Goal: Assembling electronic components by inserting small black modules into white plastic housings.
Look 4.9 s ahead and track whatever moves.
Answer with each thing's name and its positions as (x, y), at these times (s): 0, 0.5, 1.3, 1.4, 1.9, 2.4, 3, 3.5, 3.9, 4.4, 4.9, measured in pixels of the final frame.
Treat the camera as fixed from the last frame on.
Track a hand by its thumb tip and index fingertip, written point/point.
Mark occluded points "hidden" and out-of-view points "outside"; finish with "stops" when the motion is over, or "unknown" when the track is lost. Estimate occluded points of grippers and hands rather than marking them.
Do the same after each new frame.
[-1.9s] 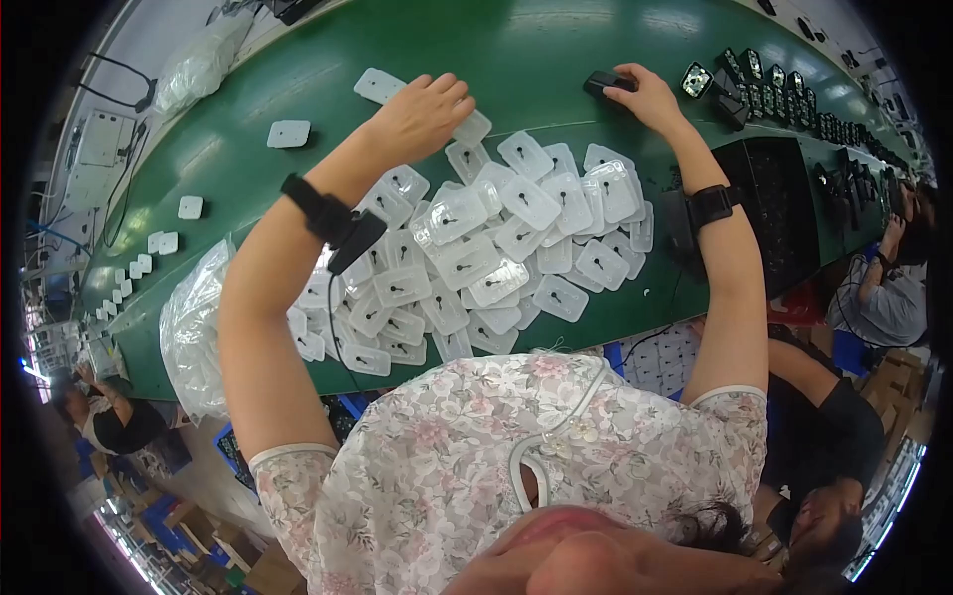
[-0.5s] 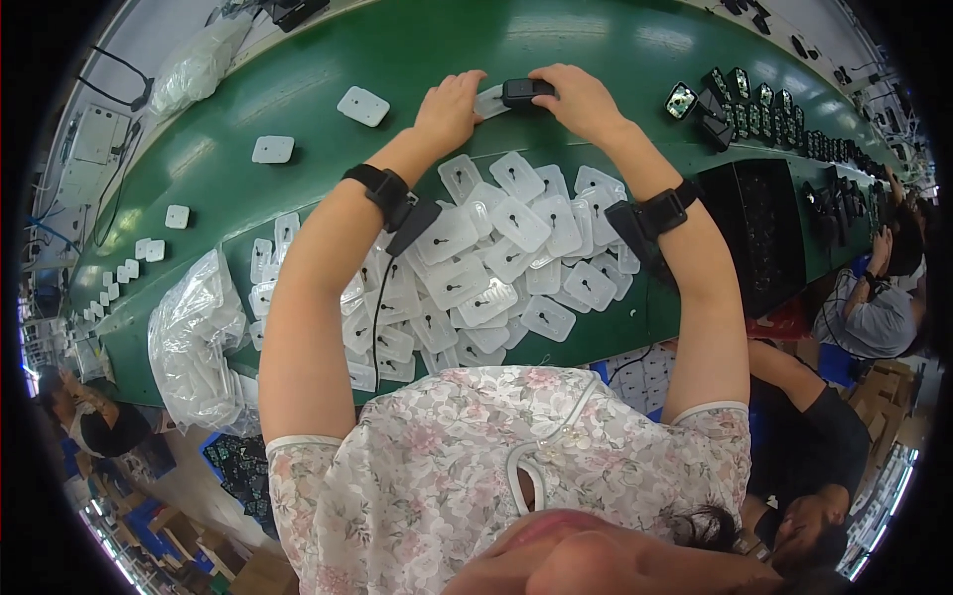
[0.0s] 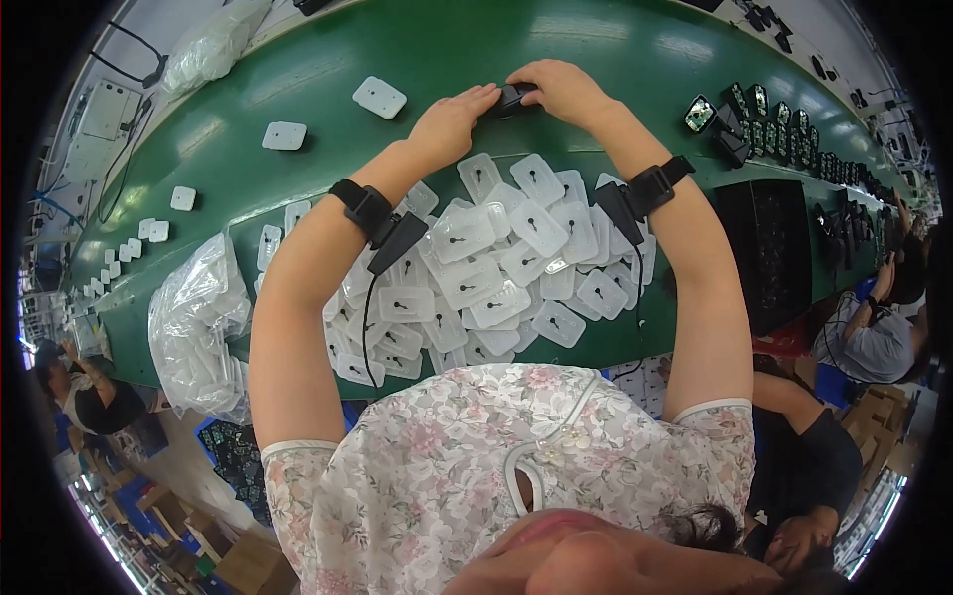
white plastic housing: hidden hidden (490, 76) (488, 72) (488, 88) (478, 88) (463, 103) stops
black module: (700, 113) (700, 113) (700, 113) (700, 113) (700, 113) (673, 113) (640, 114) (609, 137) (606, 134) (607, 133) (581, 117)
white plastic housing: hidden hidden hidden hidden hidden hidden hidden (405, 195) (404, 177) (426, 145) hidden
left hand: (468, 118)/(498, 89) (468, 128)/(494, 95) (473, 86)/(469, 95) (470, 80)/(473, 94) (470, 81)/(453, 80) (457, 82)/(433, 80) (409, 147)/(400, 136) (395, 179)/(390, 169) (393, 160)/(388, 155) (420, 123)/(418, 119) (455, 141)/(405, 116)
right hand: (527, 97)/(515, 79) (528, 101)/(510, 88) (498, 72)/(497, 56) (498, 66)/(493, 54) (469, 87)/(457, 71) (623, 54)/(650, 51) (639, 108)/(657, 97) (603, 141)/(612, 123) (605, 137)/(614, 119) (610, 137)/(619, 119) (587, 122)/(594, 101)

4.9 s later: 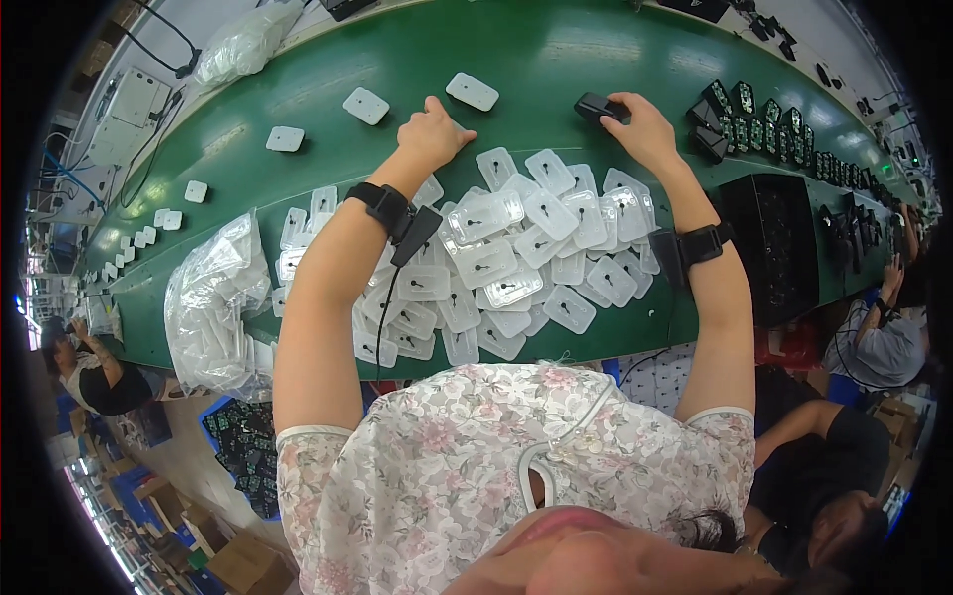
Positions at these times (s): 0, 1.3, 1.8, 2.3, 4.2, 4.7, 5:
black module: (600, 109) (588, 95) (559, 105) (556, 108) (341, 269) (328, 289) (332, 285)
white plastic housing: hidden (563, 115) hidden hidden (400, 243) (397, 256) (402, 257)
left hand: (477, 133)/(428, 107) (527, 111)/(547, 85) (508, 126)/(540, 99) (521, 127)/(538, 97) (419, 234)/(405, 183) (422, 236)/(408, 188) (420, 237)/(410, 192)
right hand: (607, 117)/(615, 97) (593, 107)/(590, 84) (565, 115)/(554, 92) (560, 116)/(550, 93) (436, 233)/(425, 166) (430, 236)/(427, 172) (429, 238)/(430, 175)

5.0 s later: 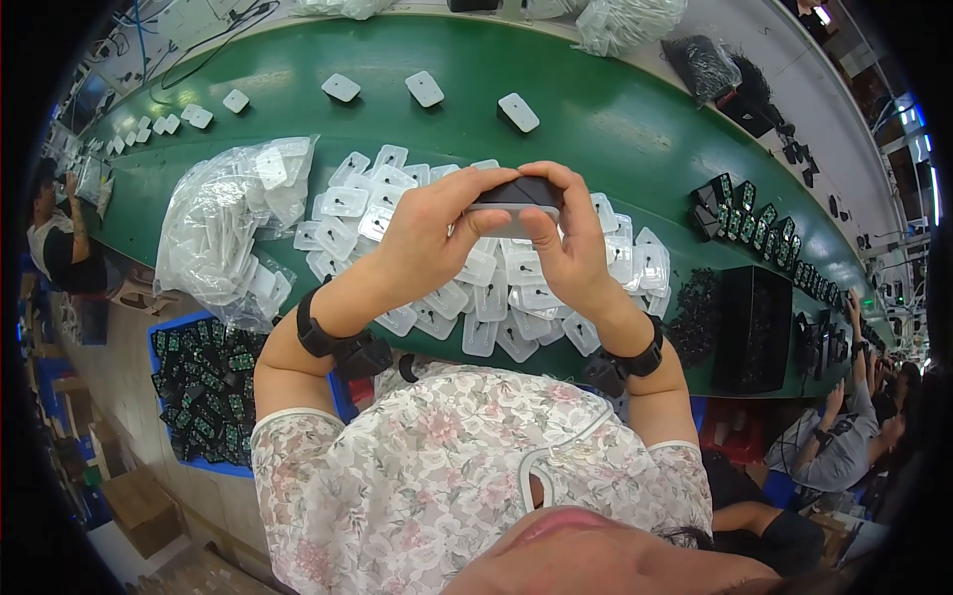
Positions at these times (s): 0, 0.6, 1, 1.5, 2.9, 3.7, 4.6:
black module: (517, 192) (514, 207) (501, 209) hidden hidden hidden hidden
white plastic housing: (514, 217) (512, 227) (497, 229) (348, 110) (327, 115) stops
black module: hidden hidden hidden hidden (749, 292) (806, 319) hidden
left hand: (503, 217)/(509, 178) (505, 223)/(511, 195) (473, 231)/(498, 176) (350, 110)/(346, 111) (321, 91)/(308, 83) (349, 105)/(345, 92) (366, 149)/(368, 140)
right hand: (521, 218)/(530, 172) (522, 228)/(537, 183) (473, 234)/(489, 169) (625, 156)/(627, 136) (740, 296)/(757, 295) (804, 315)/(813, 326) (754, 215)/(757, 209)

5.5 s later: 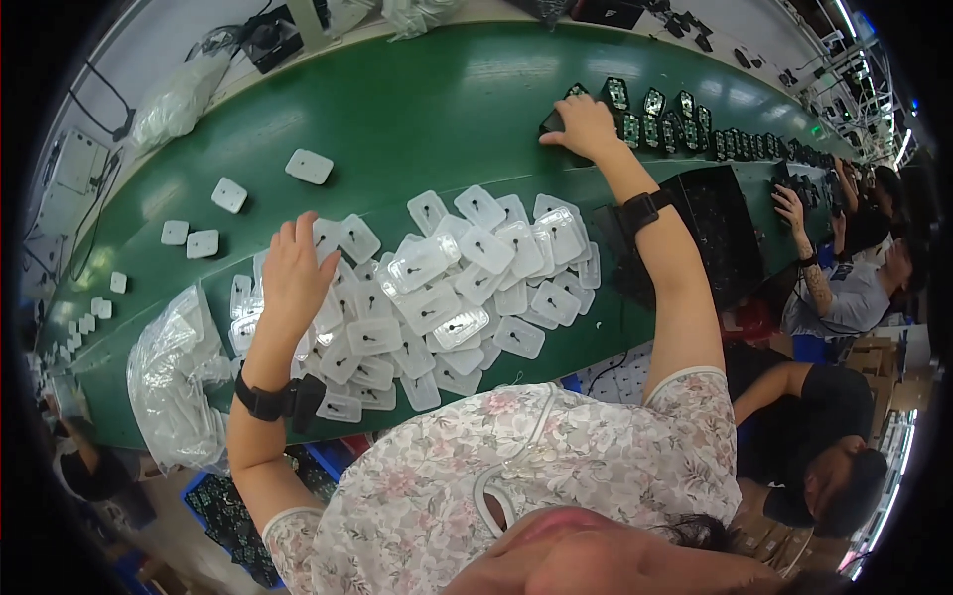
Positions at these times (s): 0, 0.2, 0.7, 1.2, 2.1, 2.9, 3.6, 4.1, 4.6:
white plastic housing: (310, 167) (310, 167) (310, 167) (310, 167) (310, 167) (310, 167) (310, 167) (280, 172) (246, 181)
black module: (554, 123) (544, 105) (517, 131) (487, 148) (406, 153) hidden hidden hidden hidden
white plastic housing: (323, 237) (380, 180) (424, 150) (419, 153) hidden (388, 134) (252, 215) (263, 205) (233, 221)
left hand: (335, 254)/(319, 213) (376, 201)/(372, 160) (417, 165)/(420, 132) (404, 169)/(407, 139) (366, 182)/(394, 146) (379, 148)/(379, 151) (257, 218)/(241, 204) (265, 210)/(250, 212) (244, 195)/(220, 182)
right hand: (551, 127)/(567, 104) (532, 125)/(542, 96) (531, 138)/(509, 117) (503, 155)/(485, 136) (423, 151)/(405, 140) (381, 130)/(374, 112) (301, 167)/(315, 139) (292, 195)/(293, 148) (282, 192)/(268, 146)

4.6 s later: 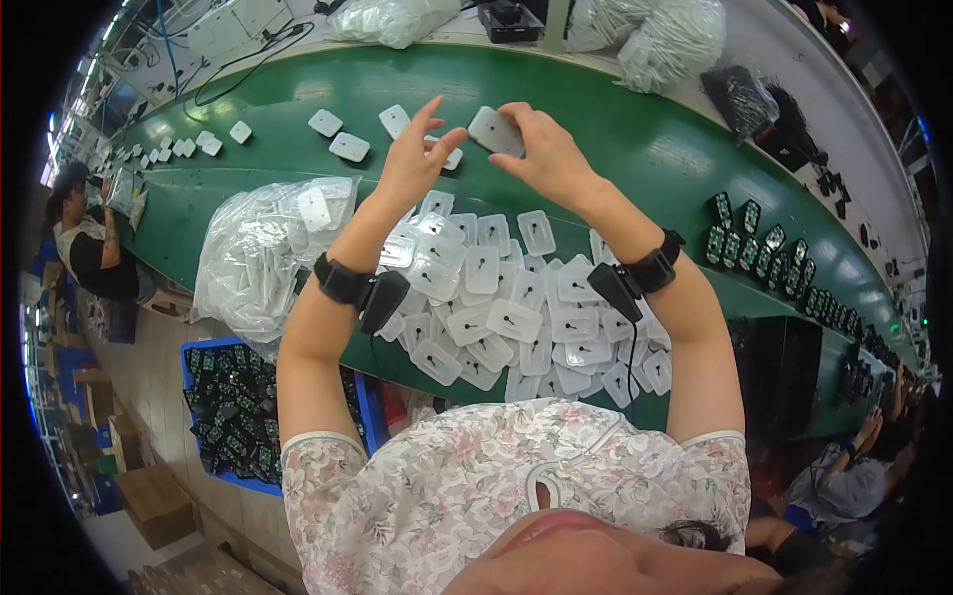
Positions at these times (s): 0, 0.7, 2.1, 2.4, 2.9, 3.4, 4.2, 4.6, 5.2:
black module: hidden (520, 168) (472, 135) (462, 135) (445, 134) stops
white plastic housing: (496, 131) (510, 174) (468, 122) (457, 125) stops
black module: hidden (722, 205) (722, 205) (716, 205) (672, 182) (656, 198) (627, 187) (582, 182) (568, 185)
white plastic housing: hidden hidden (514, 233) (514, 233) (503, 222) (504, 220) (564, 195) (563, 196) hidden
left hand: (460, 136)/(436, 110) (497, 176)/(504, 141) (464, 115)/(445, 110) (472, 102)/(453, 77) (530, 232)/(517, 202) (514, 234)/(525, 194) (543, 200)/(569, 170) (528, 189)/(553, 158) (507, 199)/(550, 180)
right hand: (500, 157)/(509, 112) (511, 198)/(526, 157) (692, 200)/(692, 205) (706, 185)/(722, 189) (646, 171)/(661, 162) (641, 199)/(645, 192) (621, 194)/(625, 172) (578, 191)/(577, 171) (566, 196)/(562, 180)

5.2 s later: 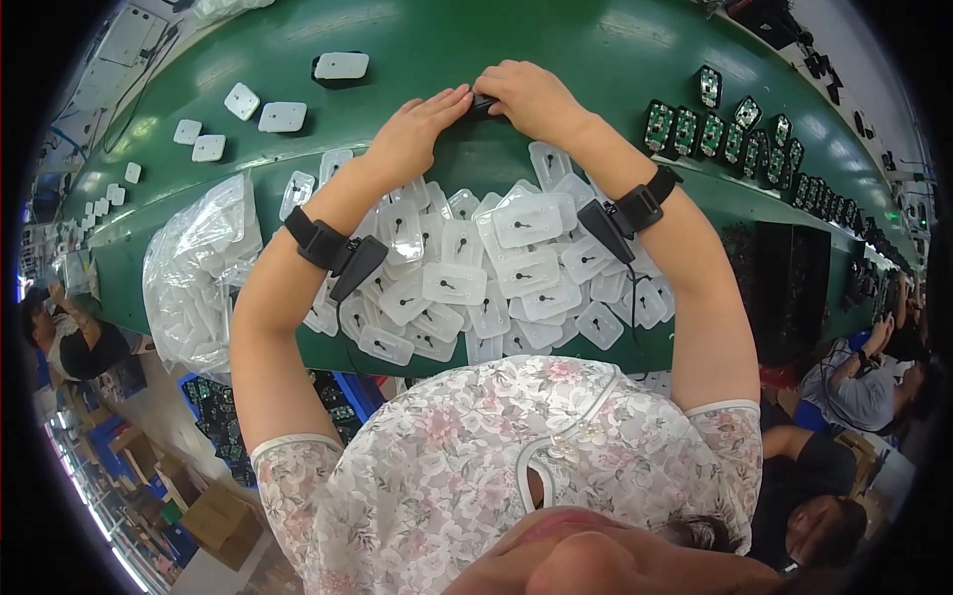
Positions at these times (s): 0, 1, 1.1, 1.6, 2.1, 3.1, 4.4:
black module: (340, 79) (340, 79) (340, 79) (340, 79) hidden hidden (502, 126)
white plastic housing: (343, 65) (343, 65) (343, 65) (343, 65) (338, 68) (437, 99) (503, 184)
white plastic housing: hidden (383, 113) (372, 115) (348, 104) (323, 115) stops
left hand: (422, 132)/(468, 95) (392, 94)/(387, 81) (385, 95)/(382, 85) (362, 88)/(344, 94) (327, 73)/(314, 39) (427, 111)/(426, 69) (480, 197)/(481, 149)
right hand: (494, 108)/(483, 91) (403, 102)/(395, 81) (393, 101)/(392, 83) (437, 49)/(443, 49) (522, 67)/(524, 66) (466, 141)/(441, 104) (517, 193)/(506, 139)

